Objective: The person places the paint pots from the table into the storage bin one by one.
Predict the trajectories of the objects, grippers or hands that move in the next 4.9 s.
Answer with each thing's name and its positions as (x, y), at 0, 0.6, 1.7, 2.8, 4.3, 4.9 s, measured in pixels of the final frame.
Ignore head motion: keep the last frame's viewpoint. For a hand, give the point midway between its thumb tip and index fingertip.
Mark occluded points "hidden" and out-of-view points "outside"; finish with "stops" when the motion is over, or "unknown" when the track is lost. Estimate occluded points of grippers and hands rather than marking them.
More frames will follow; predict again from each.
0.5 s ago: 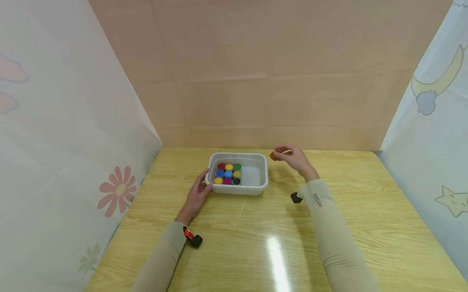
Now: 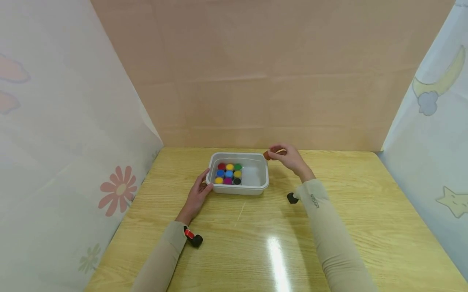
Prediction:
small brown-lidded paint pot: (267, 156) (258, 158) (244, 162) (246, 164) (245, 167) (246, 168)
right hand: (273, 152) (264, 155) (249, 160) (249, 163) (249, 169) (256, 164)

